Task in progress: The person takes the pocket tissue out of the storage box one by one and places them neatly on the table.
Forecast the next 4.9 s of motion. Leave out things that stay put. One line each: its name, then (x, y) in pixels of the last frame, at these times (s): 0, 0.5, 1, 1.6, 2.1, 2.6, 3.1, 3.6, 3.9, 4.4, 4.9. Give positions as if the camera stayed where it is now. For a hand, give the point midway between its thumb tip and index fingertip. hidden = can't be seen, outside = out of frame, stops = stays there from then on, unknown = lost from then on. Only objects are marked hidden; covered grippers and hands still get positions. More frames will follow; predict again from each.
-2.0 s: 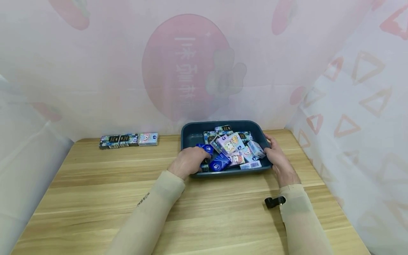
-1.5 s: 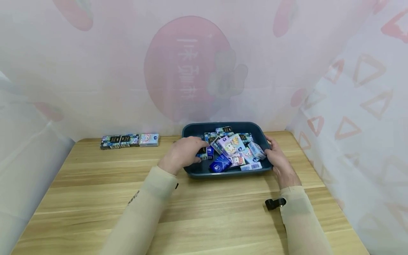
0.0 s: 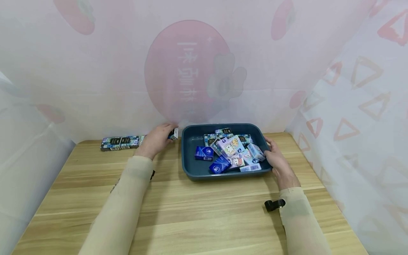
dark blue tissue pack: (204, 153) (204, 153) (204, 153) (204, 153) (204, 153) (204, 153) (207, 153) (207, 156) (206, 154) (197, 147) (185, 141)
left hand: (170, 133) (169, 136) (168, 137) (178, 136) (191, 142) (200, 150) (202, 153) (202, 155) (201, 153) (193, 147) (179, 142)

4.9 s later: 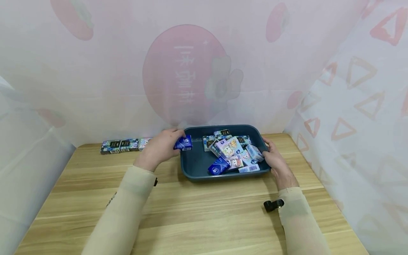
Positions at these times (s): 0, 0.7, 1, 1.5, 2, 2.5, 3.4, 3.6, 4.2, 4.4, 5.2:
dark blue tissue pack: (183, 143) (167, 145) (166, 150) (167, 155) (168, 153) stops
left hand: (178, 144) (163, 147) (162, 151) (162, 155) (163, 153) (163, 152) (184, 151) (190, 154) (206, 161) (210, 162) (218, 165)

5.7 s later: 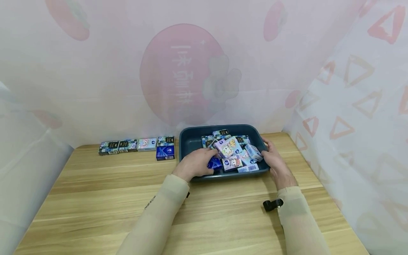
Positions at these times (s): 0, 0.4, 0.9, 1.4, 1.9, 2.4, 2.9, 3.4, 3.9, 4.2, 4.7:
dark blue tissue pack: (214, 163) (208, 160) (195, 154) (181, 150) (167, 149) (156, 151) (148, 154) (145, 158) (146, 156) stops
left hand: (211, 163) (205, 160) (193, 155) (180, 150) (166, 149) (156, 151) (146, 155) (144, 159) (144, 158) (144, 157) (149, 153)

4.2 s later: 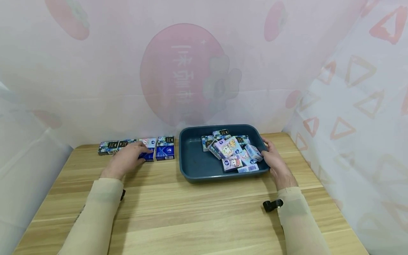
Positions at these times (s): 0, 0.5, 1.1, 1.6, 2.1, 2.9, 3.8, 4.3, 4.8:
lilac cartoon tissue pack: (224, 148) (224, 148) (224, 148) (224, 148) (224, 148) (224, 148) (225, 149) (224, 149) (215, 145)
left hand: (143, 157) (148, 153) (159, 148) (180, 147) (197, 148) (216, 150) (223, 152) (221, 150) (210, 144)

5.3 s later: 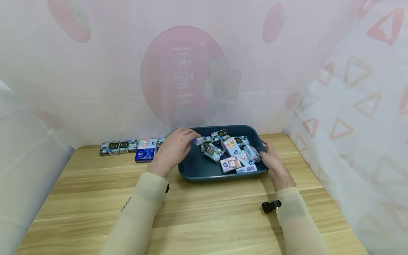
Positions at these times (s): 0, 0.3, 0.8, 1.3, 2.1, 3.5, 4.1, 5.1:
lilac cartoon tissue pack: (197, 141) (185, 140) (166, 140) (147, 142) (129, 147) (127, 156) (127, 157) (131, 155)
left hand: (191, 140) (180, 139) (161, 138) (143, 141) (121, 148) (120, 156) (121, 160) (127, 155)

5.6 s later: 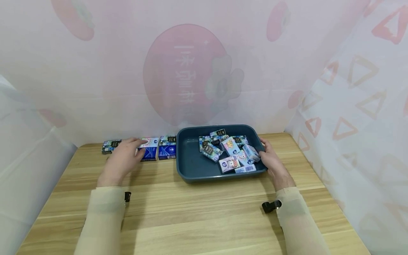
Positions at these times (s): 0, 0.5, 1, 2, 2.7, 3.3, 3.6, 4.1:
left hand: (141, 146) (161, 146) (177, 152) (201, 160) (213, 156) (213, 155) stops

